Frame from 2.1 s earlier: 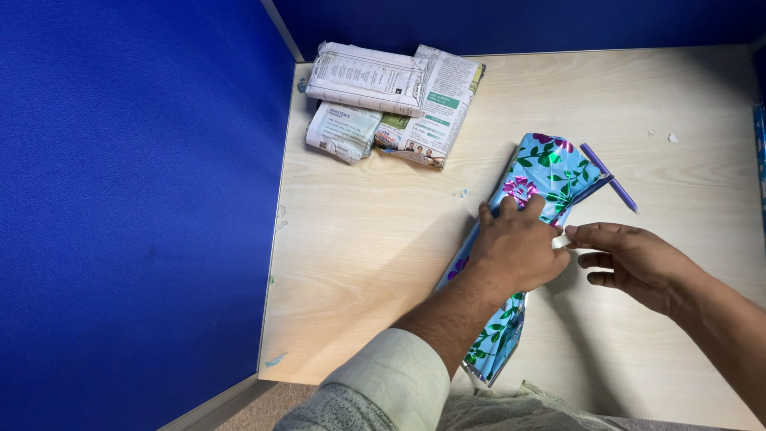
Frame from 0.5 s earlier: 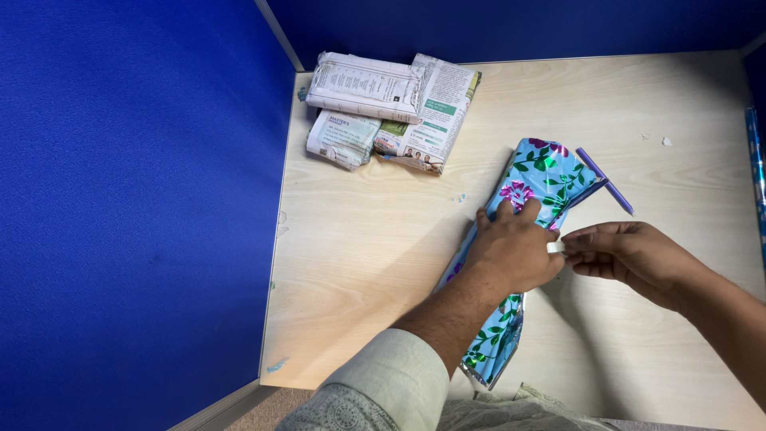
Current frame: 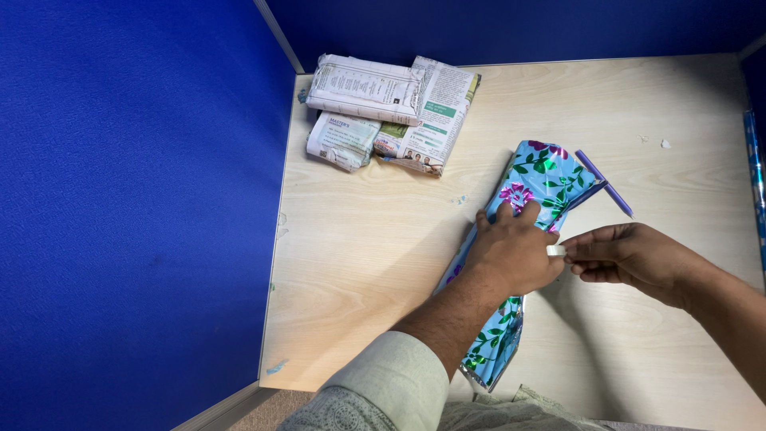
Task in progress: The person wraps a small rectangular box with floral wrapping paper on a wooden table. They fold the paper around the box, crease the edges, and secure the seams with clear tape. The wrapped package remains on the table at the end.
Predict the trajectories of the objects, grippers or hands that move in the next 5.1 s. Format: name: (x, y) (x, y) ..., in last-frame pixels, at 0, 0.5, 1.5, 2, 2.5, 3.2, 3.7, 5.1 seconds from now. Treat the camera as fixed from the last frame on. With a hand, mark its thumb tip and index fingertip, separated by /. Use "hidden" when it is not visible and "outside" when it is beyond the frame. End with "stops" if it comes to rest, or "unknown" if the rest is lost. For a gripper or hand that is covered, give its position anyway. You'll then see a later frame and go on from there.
box wrapped in blue floral paper: (513, 261) (519, 267) (532, 283) (530, 283) (528, 287) (525, 287) (525, 285) (513, 288)
roll of clear tape: (555, 250) (559, 244) (563, 238) (554, 250) (525, 281) (526, 255) (522, 243) (522, 244)
left hand: (561, 264)/(553, 242) (549, 272)/(556, 241) (531, 259)/(536, 234) (527, 272)/(559, 226) (522, 233)/(558, 221) (514, 248)/(517, 247) (533, 264)/(519, 226) (517, 257)/(515, 241)
right hand: (578, 247)/(569, 256) (590, 238)/(575, 250) (581, 233)/(563, 237) (567, 234)/(558, 249) (543, 266)/(544, 270) (545, 242)/(541, 246) (537, 232)/(537, 246) (544, 233)/(535, 236)

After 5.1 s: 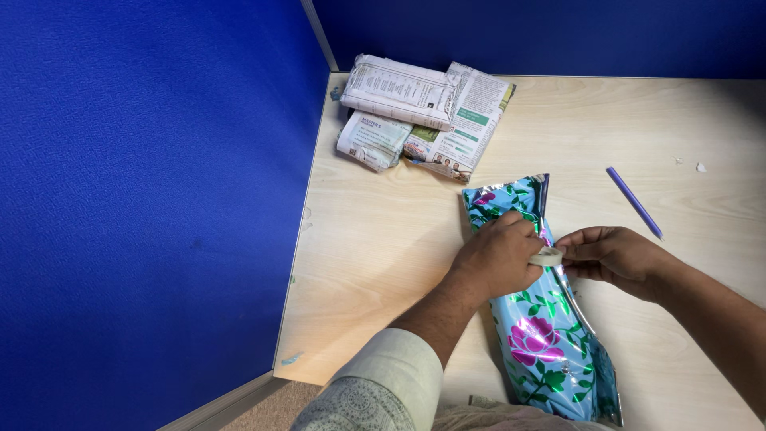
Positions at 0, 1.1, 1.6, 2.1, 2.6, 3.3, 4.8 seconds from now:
box wrapped in blue floral paper: (533, 299) (529, 301) (523, 300) (550, 299) (558, 297) (556, 299) (551, 301)
left hand: (539, 268)/(539, 252) (529, 267)/(536, 249) (491, 277)/(449, 245) (524, 288)/(508, 288) (534, 285)/(519, 279) (559, 268)/(545, 250) (543, 260)/(547, 244)

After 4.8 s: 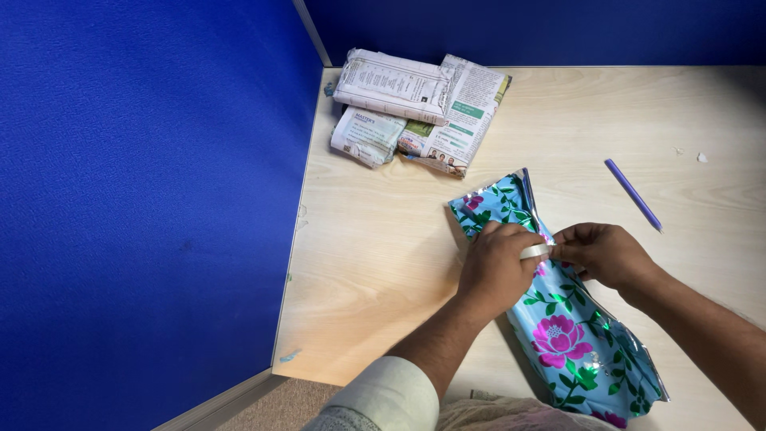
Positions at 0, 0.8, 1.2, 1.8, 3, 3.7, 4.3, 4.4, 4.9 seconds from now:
box wrapped in blue floral paper: (548, 297) (546, 297) (538, 281) (529, 283) stops
roll of clear tape: (534, 251) (540, 253) (544, 234) (529, 240) (526, 236) stops
purple pen: (633, 195) (633, 195) (633, 195) (629, 188) (571, 243) (574, 240) (574, 243) stops
left hand: (539, 256)/(543, 240) (543, 257)/(543, 247) (537, 233)/(545, 233) (538, 243)/(534, 233) (534, 247)/(532, 231) stops
right hand: (554, 250)/(553, 251) (552, 251)/(551, 255) (551, 239)/(552, 244) (626, 215)/(624, 199) (561, 250)/(559, 233) (551, 245)/(550, 234) (549, 248)/(548, 238) stops

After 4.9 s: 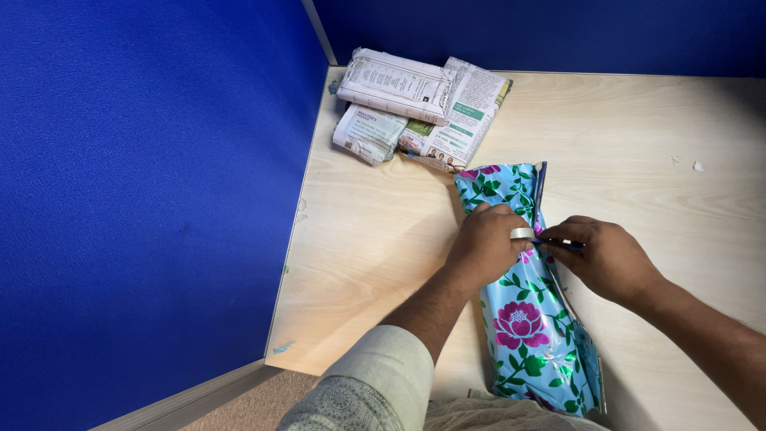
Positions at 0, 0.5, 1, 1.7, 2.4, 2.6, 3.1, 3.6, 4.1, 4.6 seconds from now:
box wrapped in blue floral paper: (521, 285) (521, 287) (520, 286) (520, 286) (518, 289) (519, 289) (518, 289) (518, 289) (520, 282) (521, 251)
roll of clear tape: (522, 233) (522, 234) (521, 233) (521, 234) (520, 240) (520, 239) (490, 219) (494, 223) (475, 260) (473, 221)
purple pen: (567, 244) (567, 251) (567, 244) (571, 243) (586, 244) hidden hidden hidden (600, 265) (601, 266)
left hand: (530, 247)/(526, 232) (529, 246)/(527, 232) (529, 246)/(527, 233) (528, 248)/(527, 235) (526, 251)/(527, 239) (528, 250)/(526, 235) (511, 227)/(505, 216) (516, 230)/(510, 219) (496, 258)/(485, 261) (495, 217)/(481, 218)
right hand: (546, 249)/(544, 240) (543, 254)/(539, 247) (546, 248)/(545, 240) (549, 248)/(542, 241) (547, 250)/(539, 246) (539, 249)/(539, 246) (533, 261)/(518, 243) (539, 272)/(527, 248) (574, 261)/(564, 264) (578, 244)/(563, 236)

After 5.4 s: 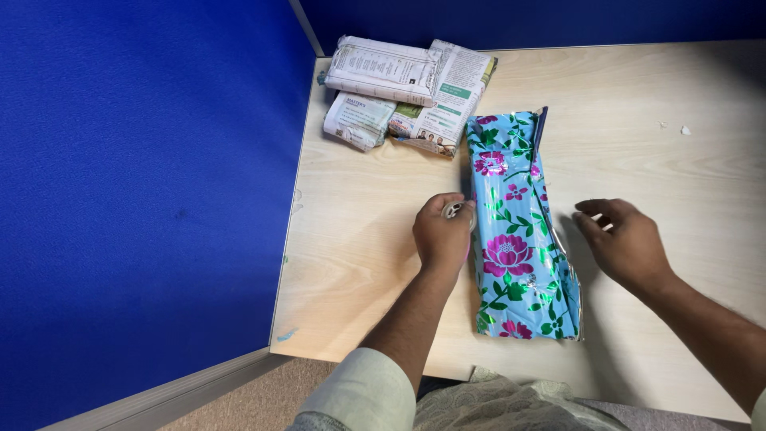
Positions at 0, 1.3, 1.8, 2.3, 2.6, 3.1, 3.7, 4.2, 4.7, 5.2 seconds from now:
box wrapped in blue floral paper: (517, 225) (533, 210) (539, 217) (540, 219) (539, 220) (540, 217) (541, 216) (542, 215) (545, 209) (548, 210)
left hand: (471, 203)/(462, 201) (521, 215)/(509, 197) (524, 226)/(498, 196) (525, 233)/(495, 192) (525, 233)/(496, 194) (526, 233)/(495, 196) (525, 227)/(490, 207) (530, 235)/(498, 215) (538, 231)/(510, 215) (526, 237)/(514, 226)
right hand: (579, 218)/(580, 210) (579, 209)/(565, 211) (573, 224)/(574, 212) (568, 217)/(582, 168) (559, 199)/(569, 169) (580, 200)/(581, 188) (571, 221)/(572, 214) (577, 249)/(583, 250) (581, 252)/(582, 233) (584, 256)/(589, 232)

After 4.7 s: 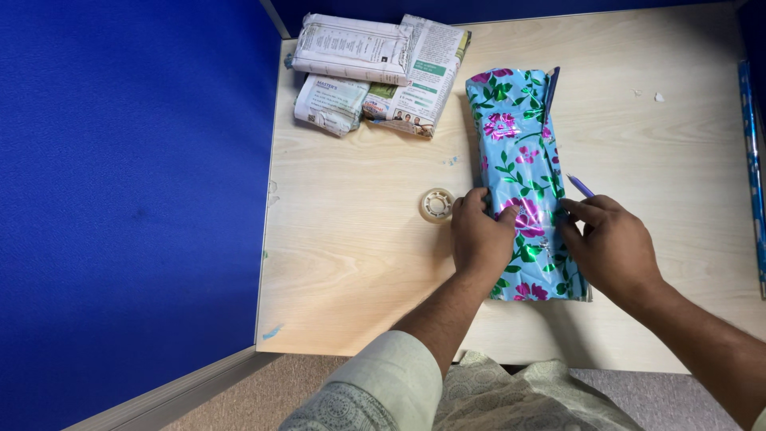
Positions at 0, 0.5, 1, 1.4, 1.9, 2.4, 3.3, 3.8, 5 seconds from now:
roll of clear tape: (437, 205) (437, 205) (439, 210) (438, 201) (518, 166) (557, 154) (565, 137) (561, 136) (525, 187)
left hand: (519, 208)/(490, 193) (507, 215)/(495, 205) (462, 233)/(447, 213) (457, 215)/(445, 210) (533, 190)/(524, 174) (577, 187)/(548, 132) (571, 161)/(568, 146) (567, 161)/(565, 149) (542, 192)/(533, 170)
right hand: (562, 226)/(562, 207) (565, 230)/(569, 206) (583, 217)/(579, 203) (592, 209)/(587, 199) (558, 173)/(547, 166) (576, 165)/(565, 156) (600, 152)/(591, 141) (596, 149)/(590, 145) (565, 192)/(558, 192)

